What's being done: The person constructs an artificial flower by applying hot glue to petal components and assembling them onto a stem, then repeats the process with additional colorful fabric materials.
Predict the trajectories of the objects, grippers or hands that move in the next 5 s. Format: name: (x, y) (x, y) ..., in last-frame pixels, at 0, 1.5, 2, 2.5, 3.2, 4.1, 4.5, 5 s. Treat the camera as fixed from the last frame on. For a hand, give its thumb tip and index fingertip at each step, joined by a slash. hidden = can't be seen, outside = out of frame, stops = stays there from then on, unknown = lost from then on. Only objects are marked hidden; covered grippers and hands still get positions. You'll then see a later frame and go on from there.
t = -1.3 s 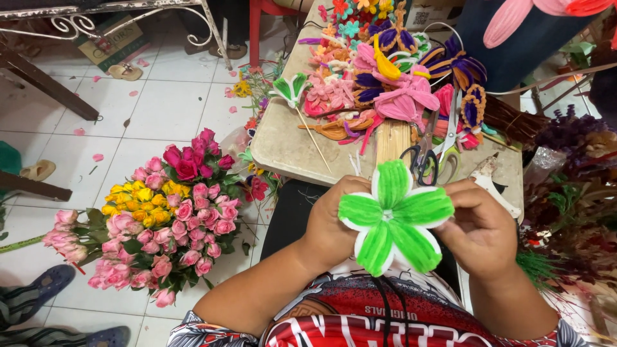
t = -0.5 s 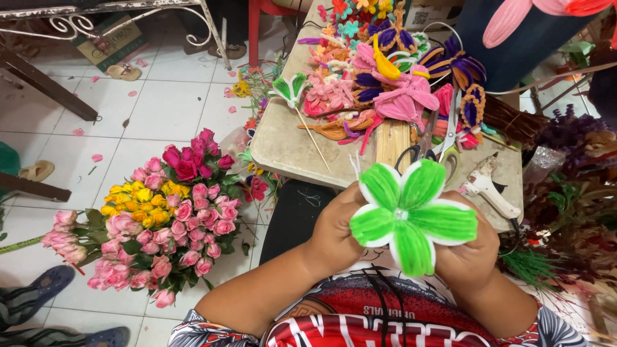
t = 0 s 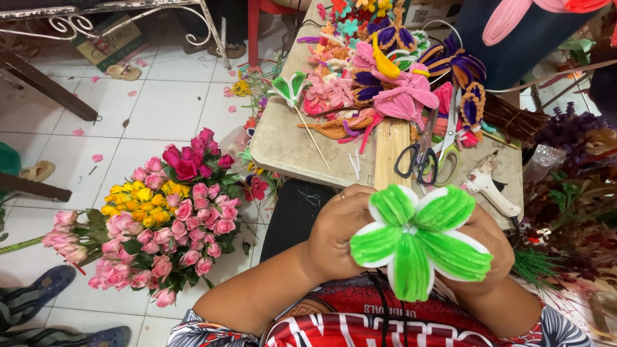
green and white pipe-cleaner flower on a stick: (415, 237) (424, 259) (417, 249) (386, 174) (445, 144) (445, 186) (487, 156) (491, 155)
left hand: (394, 256)/(400, 216) (396, 250)/(399, 230) (396, 247)/(395, 222) (381, 200)/(384, 195) (309, 204)/(320, 210) (322, 216)/(318, 238) (340, 236)/(345, 244) (429, 246)/(425, 243)
right hand: (422, 238)/(440, 227) (450, 243)/(455, 239) (457, 246)/(462, 244) (396, 212)/(391, 211) (426, 193)/(418, 184) (431, 218)/(427, 216) (451, 201)/(453, 197) (449, 198)/(440, 189)

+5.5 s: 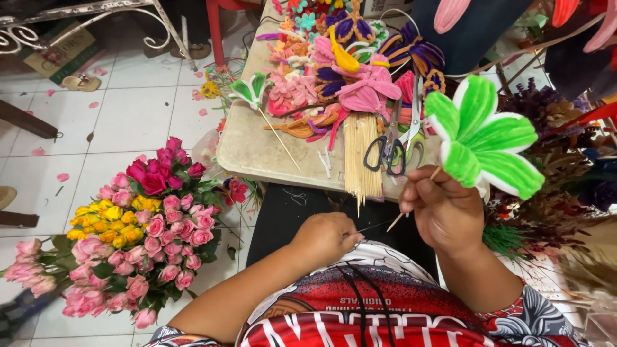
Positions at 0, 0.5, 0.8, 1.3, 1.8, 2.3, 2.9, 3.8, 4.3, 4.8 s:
green and white pipe-cleaner flower on a stick: (477, 140) (481, 151) (470, 155) (468, 159) (447, 178) (430, 189) (444, 183) (407, 219) (388, 231) (389, 239)
left hand: (362, 235)/(356, 237) (315, 224)/(325, 231) (287, 235)/(292, 239) (252, 228)/(255, 222) (379, 228)/(380, 206) (382, 222)/(381, 218) (359, 199)/(369, 193) (370, 216)/(367, 204) (379, 237)/(377, 206) (375, 238)/(373, 220)
right hand: (422, 182)/(413, 175) (421, 177)/(412, 171) (421, 179)/(417, 172) (422, 183)/(416, 175) (398, 202)/(392, 195) (385, 198)/(378, 191) (393, 209)/(390, 199) (384, 227)/(384, 211) (373, 229)/(375, 210) (397, 241)/(397, 219)

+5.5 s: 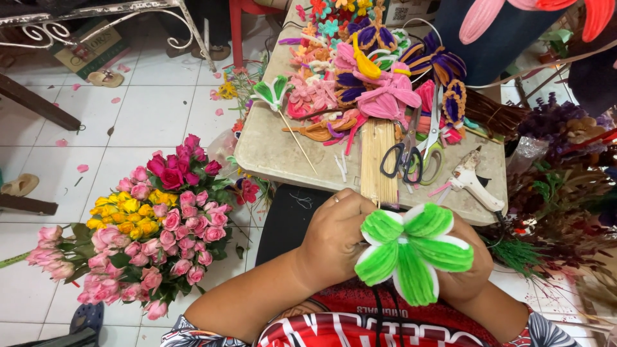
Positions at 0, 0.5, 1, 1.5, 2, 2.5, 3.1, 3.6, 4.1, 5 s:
green and white pipe-cleaner flower on a stick: (411, 249) (417, 254) (418, 256) (425, 261) (421, 255) (421, 264) (420, 261) (419, 262) (416, 259) (369, 220)
left hand: (394, 238)/(389, 228) (394, 247)/(400, 235) (398, 252)/(404, 234) (399, 250)/(406, 239) (400, 250)/(402, 233) (396, 251)/(407, 231) (393, 249)/(398, 238) (392, 250)/(396, 239) (393, 245)/(395, 241) (365, 235)/(348, 207)
right hand: (413, 251)/(421, 228) (412, 244)/(423, 238) (426, 251)/(429, 245) (434, 256)/(432, 249) (433, 250)/(430, 244) (444, 259)/(423, 237) (419, 259)/(424, 231) (418, 261)/(431, 233) (427, 257)/(430, 235) (394, 233)/(394, 215)

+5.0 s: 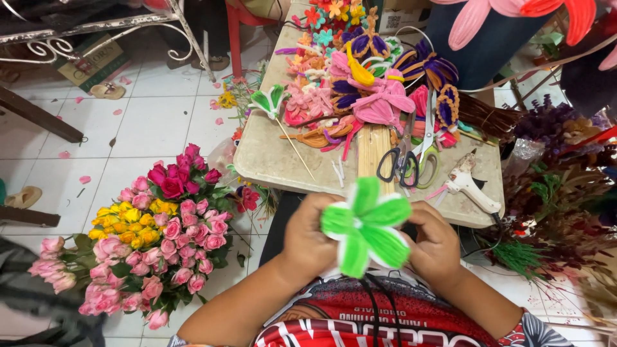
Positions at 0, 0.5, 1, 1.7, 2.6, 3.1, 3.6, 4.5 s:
green and white pipe-cleaner flower on a stick: (364, 226) (234, 211) (295, 198) (348, 218) (341, 231) (378, 252) (387, 233) (393, 245)
left hand: (361, 240)/(343, 214) (254, 222)/(249, 207) (302, 202)/(301, 189) (341, 200)/(344, 189) (346, 215)/(351, 197) (383, 254)/(392, 194) (370, 238)/(370, 218) (371, 239)/(375, 227)
right hand: (390, 237)/(389, 220) (396, 239)/(391, 235) (392, 233)/(389, 229) (393, 234)/(395, 232) (409, 236)/(407, 229) (381, 253)/(381, 229) (398, 238)/(406, 208) (395, 247)/(404, 220)

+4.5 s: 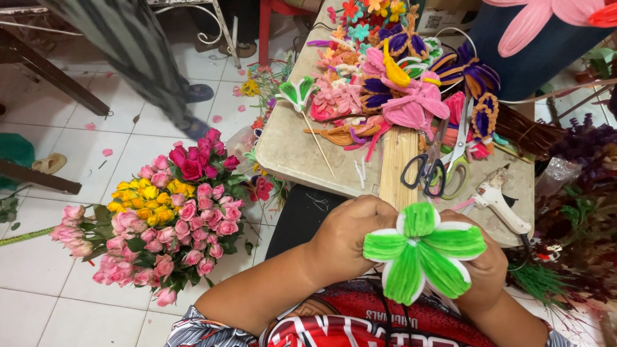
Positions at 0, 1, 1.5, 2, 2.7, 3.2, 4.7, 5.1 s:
green and white pipe-cleaner flower on a stick: (420, 249) (430, 232) (428, 252) (429, 258) (430, 256) (435, 247) (255, 99) (269, 111)
left hand: (401, 240)/(405, 228) (398, 236)/(407, 224) (402, 244)/(404, 237) (404, 246)/(404, 240) (402, 251)/(412, 240) (399, 253)/(407, 239) (266, 113)/(267, 117) (277, 121)/(283, 129)
right hand: (420, 252)/(434, 225) (433, 241)/(442, 229) (423, 255)/(433, 236) (426, 259)/(436, 246) (427, 254)/(442, 238) (429, 252)/(449, 228) (420, 250)/(419, 237) (418, 251)/(415, 242)

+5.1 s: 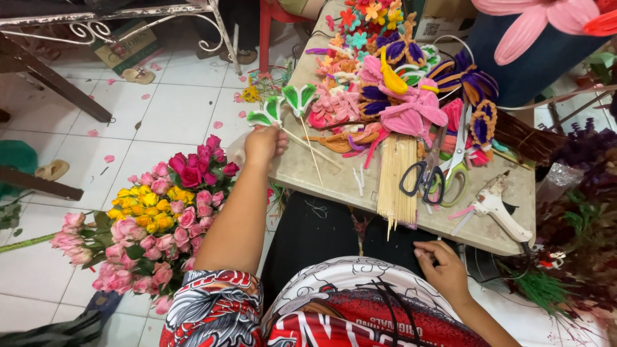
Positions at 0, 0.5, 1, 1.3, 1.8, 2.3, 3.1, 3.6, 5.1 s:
green and white pipe-cleaner flower on a stick: (269, 116) (267, 123) (267, 123) (257, 108) (193, 123) hidden hidden hidden hidden
green and white pipe-cleaner flower on a stick: (299, 101) (299, 101) (289, 107) (291, 102) (222, 121) hidden hidden hidden hidden
pink pipe-cleaner petals: (413, 112) (413, 112) (413, 112) (413, 112) (413, 112) (413, 112) (413, 112) (413, 112) (437, 110)
left hand: (277, 125)/(283, 133) (283, 135)/(285, 152) (322, 135)/(310, 138) (294, 134)/(295, 131) (220, 156)/(229, 154) (261, 159)/(258, 143) (322, 209)/(320, 193) (333, 210)/(334, 196) (328, 208)/(330, 198)
right hand: (418, 254)/(415, 245) (420, 256)/(417, 247) (421, 254)/(417, 247) (419, 255)/(415, 248) (420, 256)/(417, 248) (421, 257)/(417, 248) (429, 249)/(421, 232) (466, 133)/(495, 103) (472, 104)/(466, 109)

